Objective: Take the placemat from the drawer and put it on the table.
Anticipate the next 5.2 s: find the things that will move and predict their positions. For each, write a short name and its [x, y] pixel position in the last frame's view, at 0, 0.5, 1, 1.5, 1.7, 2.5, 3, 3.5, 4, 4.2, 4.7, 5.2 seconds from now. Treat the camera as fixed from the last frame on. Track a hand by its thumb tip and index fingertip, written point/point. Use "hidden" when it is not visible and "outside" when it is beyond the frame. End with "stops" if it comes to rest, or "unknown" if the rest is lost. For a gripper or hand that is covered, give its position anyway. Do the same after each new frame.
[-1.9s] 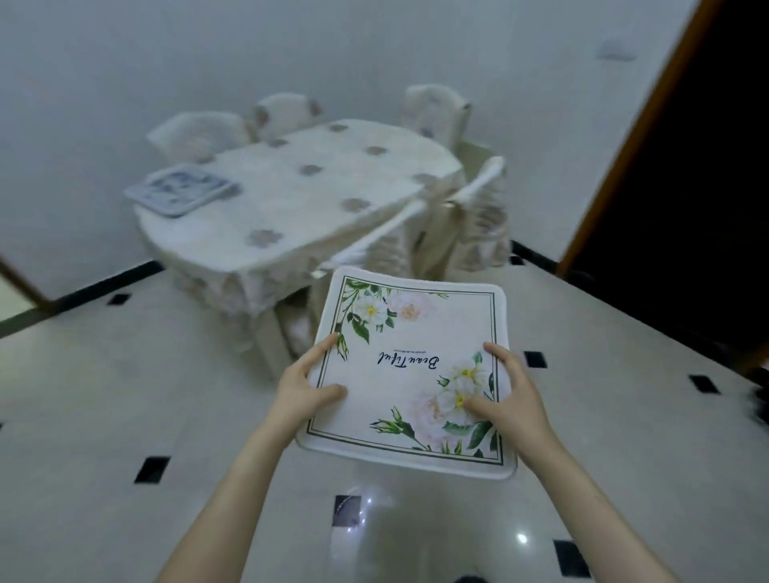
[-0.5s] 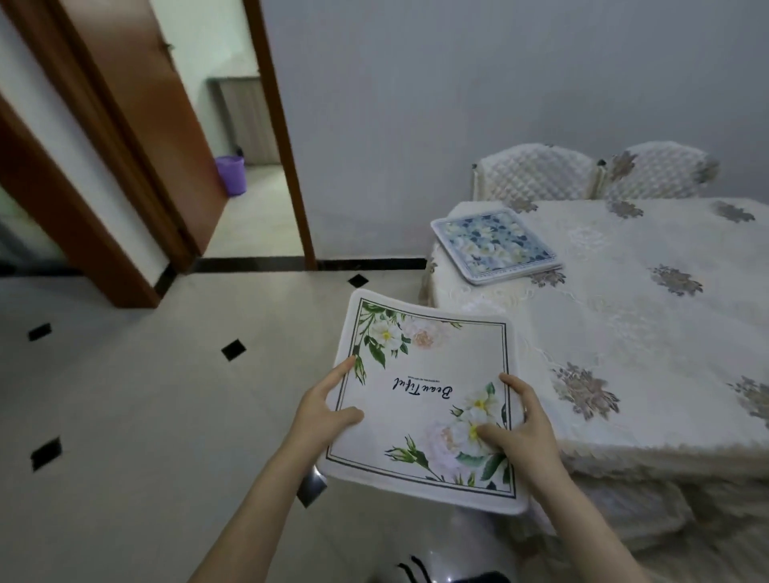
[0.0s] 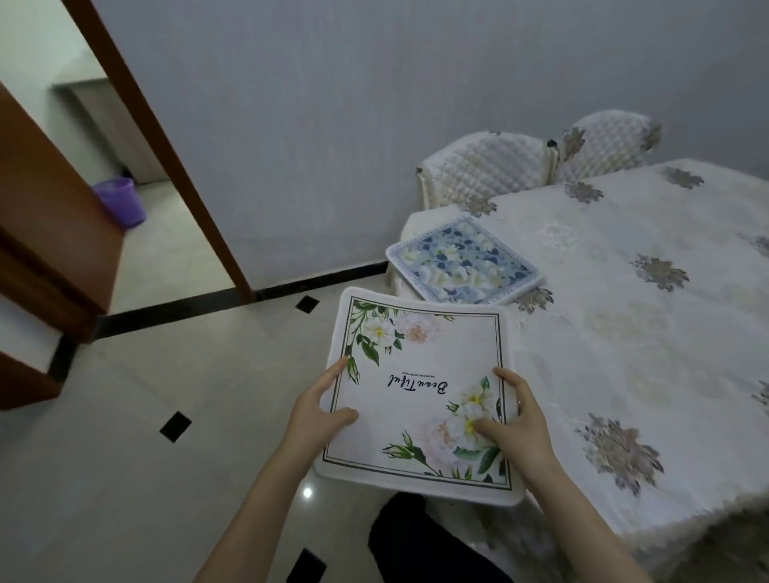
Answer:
white floral "Beautiful" placemat: [421, 391] [437, 281] [456, 252] [460, 259] stops
left hand: [354, 413]/[349, 357] [384, 279]/[393, 241] [413, 237]/[433, 217] [419, 240]/[439, 227] [419, 245]/[435, 230] [471, 242]/[485, 240] [469, 240]/[482, 230] [451, 256]/[466, 247] [430, 255]/[444, 243] [426, 251]/[440, 243] [428, 248]/[436, 229] [427, 235]/[448, 226]
right hand: [477, 424]/[491, 373] [477, 313]/[496, 279] [473, 283]/[500, 262] [470, 290]/[500, 280] [470, 290]/[494, 283] [485, 242]/[500, 243] [494, 254]/[516, 250] [463, 254]/[482, 255] [459, 280]/[483, 276] [464, 286]/[488, 284] [466, 285]/[499, 284] [472, 285]/[500, 280]

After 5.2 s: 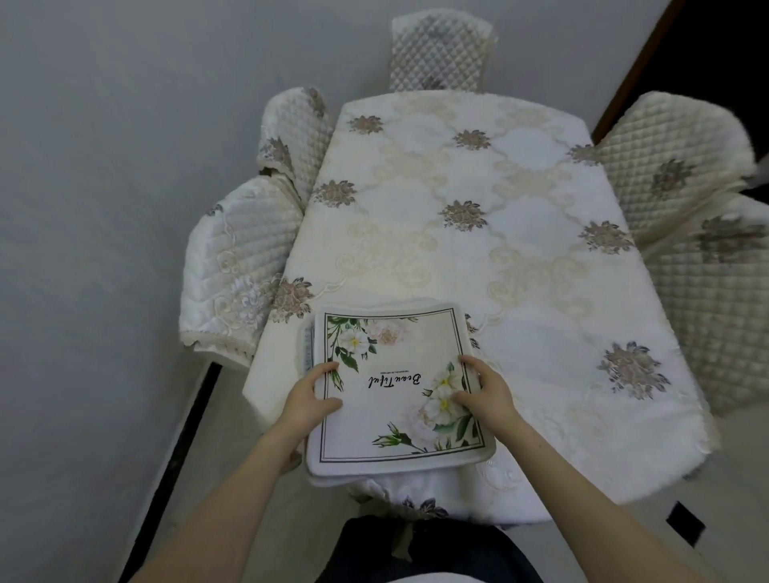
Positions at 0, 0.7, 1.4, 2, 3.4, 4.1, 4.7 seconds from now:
white floral "Beautiful" placemat: [396, 386] [546, 394] [650, 355] [608, 323] stops
left hand: [338, 405]/[340, 367] [477, 383]/[490, 347] [593, 357]/[591, 322] [558, 324]/[557, 296] [577, 291]/[565, 269] [608, 351]/[589, 329] [606, 380]/[556, 347]
right hand: [456, 397]/[459, 359] [620, 443]/[636, 404] [723, 386]/[726, 351] [667, 344]/[668, 318] [612, 290]/[611, 270] [618, 355]/[612, 331] [642, 389]/[627, 350]

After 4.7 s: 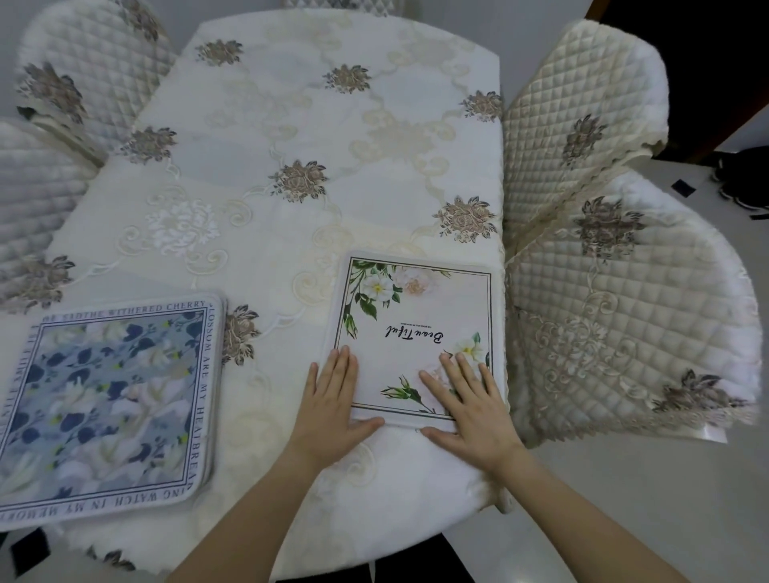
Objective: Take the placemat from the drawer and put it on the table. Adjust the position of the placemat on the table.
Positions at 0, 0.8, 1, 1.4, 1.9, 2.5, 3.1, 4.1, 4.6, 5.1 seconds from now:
blue floral placemat: [108, 403] [108, 403] [108, 403] [135, 399] [140, 398] [149, 407] [371, 514] outside outside outside
left hand: [381, 411]/[349, 360] [276, 410]/[271, 364] [148, 425]/[158, 370] [0, 425]/outside [4, 438]/outside [12, 450]/[18, 390] [251, 530]/[276, 459] outside outside outside
right hand: [424, 423]/[427, 370] [346, 403]/[343, 356] [258, 402]/[253, 359] [158, 416]/[180, 368] [148, 423]/[167, 387] [152, 453]/[178, 398] outside outside outside outside

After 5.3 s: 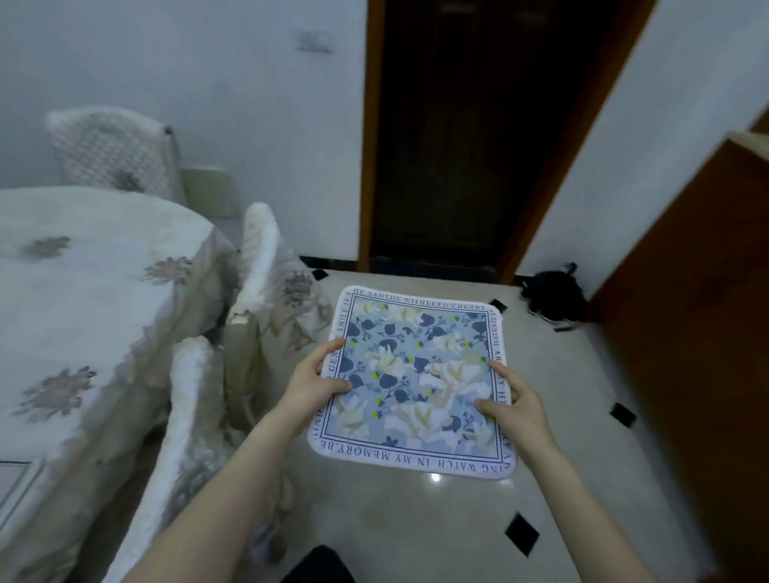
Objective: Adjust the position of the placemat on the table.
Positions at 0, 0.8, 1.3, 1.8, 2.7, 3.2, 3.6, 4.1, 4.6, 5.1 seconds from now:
blue floral placemat: [416, 377] [307, 195] [254, 177] [152, 211] [121, 269] stops
left hand: [351, 384]/[347, 340] [265, 206]/[252, 183] [231, 196]/[206, 182] [133, 238]/[95, 232] [106, 303]/[76, 303] [112, 288]/[95, 300] [79, 263]/[55, 269] [58, 282]/[26, 291] [139, 273]/[115, 280] [124, 275]/[98, 293]
right hand: [476, 404]/[486, 362] [348, 197]/[351, 174] [287, 164]/[273, 146] [183, 185]/[161, 170] [149, 243]/[134, 233] [143, 246]/[128, 245] [76, 261]/[59, 263] [98, 245]/[83, 241] [140, 268]/[124, 265] [157, 242]/[142, 242]

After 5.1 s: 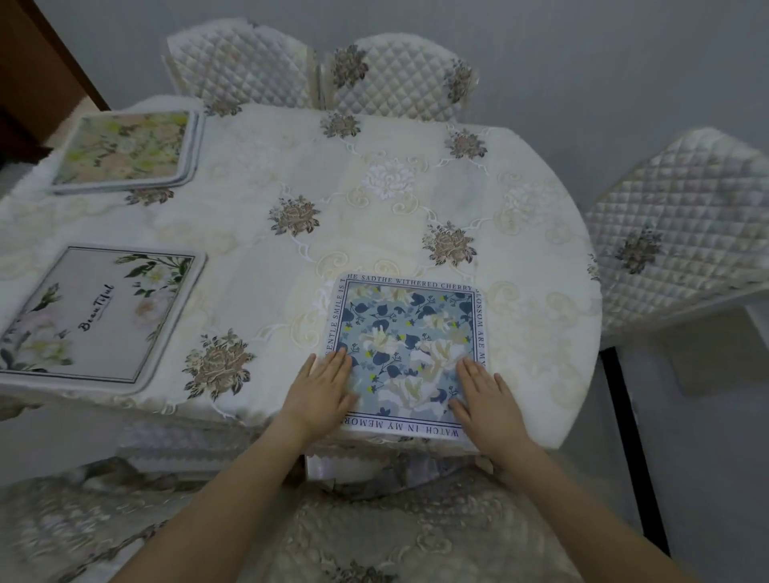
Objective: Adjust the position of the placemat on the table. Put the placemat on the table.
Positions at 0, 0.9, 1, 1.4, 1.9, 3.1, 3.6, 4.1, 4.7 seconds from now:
left hand: [355, 383]/[348, 349] outside outside unknown
right hand: [453, 391]/[463, 358] outside outside outside outside outside outside outside outside

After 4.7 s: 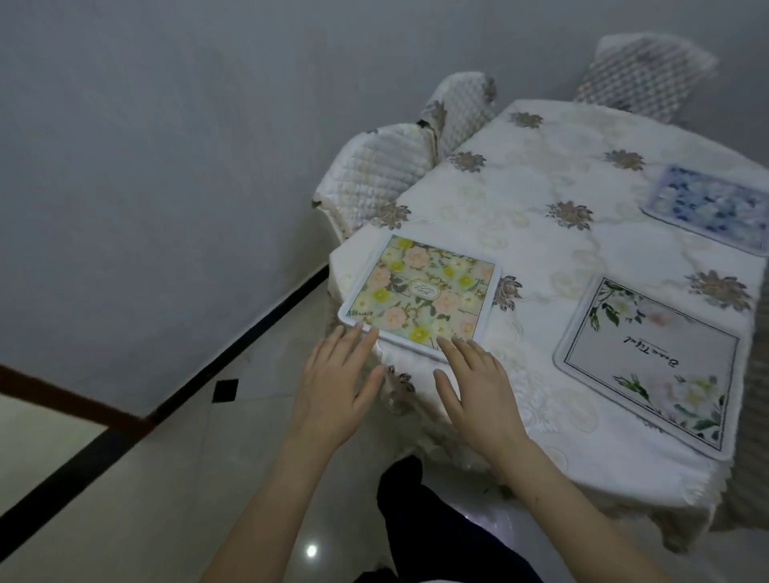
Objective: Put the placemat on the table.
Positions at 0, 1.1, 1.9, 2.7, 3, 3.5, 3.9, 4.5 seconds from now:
yellow-green floral placemat: [423, 290] [423, 291] [425, 288] [373, 201] [298, 187] [287, 149] [319, 105] [381, 85]
left hand: [379, 364]/[373, 328] [379, 280]/[378, 256] [376, 281]/[386, 257] [314, 191]/[325, 160] [240, 174]/[252, 146] [236, 136]/[248, 114] [277, 86]/[291, 67] [354, 60]/[372, 45]
right hand: [440, 369]/[441, 340] [456, 305]/[469, 293] [469, 304]/[478, 279] [415, 215]/[430, 189] [330, 200]/[347, 175] [314, 159]/[330, 138] [338, 114]/[356, 97] [384, 97]/[406, 87]

